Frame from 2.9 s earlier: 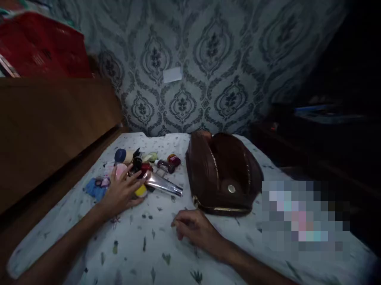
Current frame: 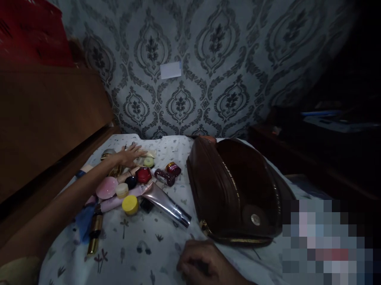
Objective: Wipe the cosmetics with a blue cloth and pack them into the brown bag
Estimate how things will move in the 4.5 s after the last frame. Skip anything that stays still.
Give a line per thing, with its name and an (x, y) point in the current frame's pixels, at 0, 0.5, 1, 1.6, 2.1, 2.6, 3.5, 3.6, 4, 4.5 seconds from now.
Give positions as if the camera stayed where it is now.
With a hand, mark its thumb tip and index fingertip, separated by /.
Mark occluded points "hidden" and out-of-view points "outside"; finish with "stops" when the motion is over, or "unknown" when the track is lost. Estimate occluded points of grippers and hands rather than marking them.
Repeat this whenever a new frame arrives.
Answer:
red faceted cosmetic jar: (143, 175) (143, 175) (145, 171) (147, 164) stops
silver metallic tube: (166, 204) (166, 204) (166, 204) (171, 210) (143, 161) (125, 158) (123, 153) stops
round pink compact: (107, 188) (107, 188) (107, 188) (107, 188) (113, 183) (116, 179) (93, 157) (91, 157) (86, 162) (86, 162)
pink-handled makeup brush: (115, 203) (115, 203) (115, 203) (115, 203) (115, 203) (115, 203) (115, 203) (115, 203) (122, 192) (118, 177)
brown and gold bottle: (95, 233) (95, 233) (95, 233) (95, 233) (95, 233) (95, 233) (95, 233) (95, 233) (95, 221) (109, 185)
white and purple tube: (72, 208) (72, 208) (72, 208) (72, 208) (72, 208) (72, 208) (72, 208) (72, 208) (72, 208) (78, 193)
round gold jar: (108, 155) (108, 155) (108, 155) (108, 155) (108, 155) (108, 155) (99, 152) stops
beige-handled makeup brush: (127, 175) (127, 175) (127, 175) (127, 175) (129, 170) (130, 166) (120, 165) stops
left hand: (137, 166)/(145, 151) (149, 158)/(153, 149) (142, 177)/(151, 164) (163, 207)/(173, 188) (139, 169)/(141, 159) (119, 185)/(124, 169) (98, 155)/(94, 147) (98, 155)/(94, 147) (114, 199)/(126, 188) (89, 208)/(91, 192)
right hand: (181, 264)/(178, 275) (183, 265)/(177, 274) (181, 267)/(180, 284) (180, 271)/(178, 281) (179, 267)/(179, 283) (178, 265)/(181, 282) (178, 263)/(181, 280) (177, 264)/(181, 282) (174, 266)/(179, 282) (177, 269)/outside

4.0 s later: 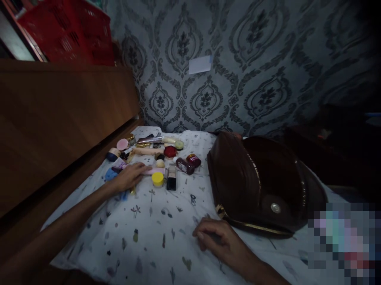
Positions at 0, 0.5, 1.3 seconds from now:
blue cloth: (114, 177) (124, 181) (171, 184)
pink-handled makeup brush: (151, 171) (147, 160) (147, 160)
brown and gold bottle: (132, 188) (140, 165) (140, 165)
white and purple tube: (119, 165) (121, 165) (128, 164)
left hand: (143, 177)/(152, 170) (124, 180)/(124, 169) (162, 181)/(171, 179)
right hand: (195, 230)/(197, 244) (197, 233)/(198, 246) (197, 238)/(197, 249)

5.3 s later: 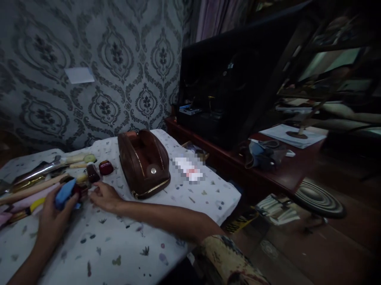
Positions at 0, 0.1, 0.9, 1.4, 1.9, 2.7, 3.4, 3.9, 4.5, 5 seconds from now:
blue cloth: (66, 193) (76, 193) (73, 191) (67, 194) (75, 199) (79, 204) (80, 212) (80, 210) (85, 213) (86, 215)
red faceted cosmetic jar: (78, 192) (89, 191) (89, 189) (90, 197) (85, 203) (93, 201) (91, 210) (92, 209) (95, 204) (95, 205)
left hand: (76, 193)/(66, 183) (85, 196)/(78, 183) (81, 189)/(81, 181) (72, 189)/(70, 184) (74, 192)/(85, 192) (86, 197)/(83, 202) (87, 204)/(93, 200) (83, 200)/(86, 200) (86, 196)/(89, 204) (86, 198)/(83, 212)
right hand: (86, 196)/(89, 186) (90, 196)/(91, 183) (86, 203)/(93, 178) (83, 209)/(89, 184) (82, 212)/(82, 189) (87, 214)/(92, 194) (85, 231)/(90, 197) (84, 230)/(89, 198) (86, 226)/(92, 191) (89, 221)/(91, 196)

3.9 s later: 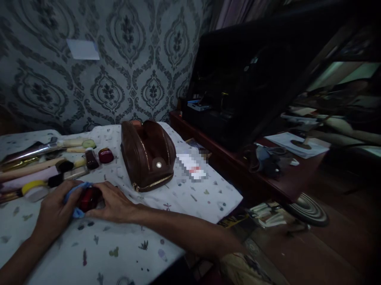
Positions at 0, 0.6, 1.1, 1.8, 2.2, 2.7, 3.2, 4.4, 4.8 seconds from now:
blue cloth: (77, 198) (83, 201) (84, 204) (87, 189) (81, 189) (79, 190) (75, 197) (71, 202) (73, 192)
red faceted cosmetic jar: (90, 199) (94, 193) (96, 194) (103, 187) (101, 186) (93, 193) (92, 197) (95, 187) (90, 189)
left hand: (82, 188)/(85, 187) (85, 184)/(87, 192) (85, 186)/(80, 200) (95, 189)/(88, 195) (89, 186)/(88, 191) (83, 185)/(89, 188) (74, 185)/(81, 173) (81, 186)/(85, 186) (77, 185)/(84, 179)
right hand: (81, 219)/(87, 186) (83, 216)/(91, 179) (86, 210)/(90, 184) (94, 201)/(98, 177) (90, 200)/(98, 177) (95, 188)/(99, 180) (85, 201)/(91, 188) (93, 190)/(97, 173) (93, 196)/(91, 174)

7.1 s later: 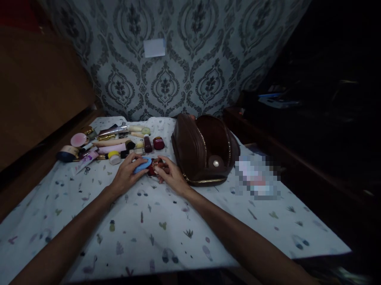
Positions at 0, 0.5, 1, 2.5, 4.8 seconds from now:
blue cloth: (142, 165) (145, 166) (146, 166) (147, 166) (143, 178)
right hand: (154, 168)/(156, 157) (155, 167)/(159, 158) (155, 166)/(159, 160) (157, 161)/(159, 160) (151, 178)/(158, 160)

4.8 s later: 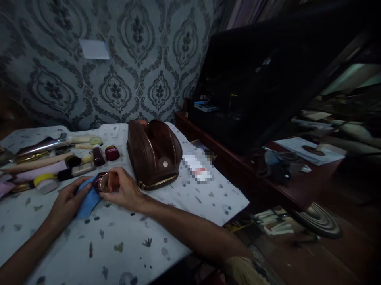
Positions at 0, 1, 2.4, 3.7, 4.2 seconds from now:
blue cloth: (88, 199) (101, 183) (76, 200) hidden hidden
red faceted cosmetic jar: (105, 183) (111, 186) (101, 184) hidden (141, 141)
left hand: (94, 182)/(95, 179) (98, 192)/(107, 181) (96, 188)/(93, 172) (131, 148)/(136, 146) (130, 149)/(136, 146)
right hand: (98, 196)/(106, 172) (103, 193)/(102, 176) (86, 206)/(97, 176) unknown

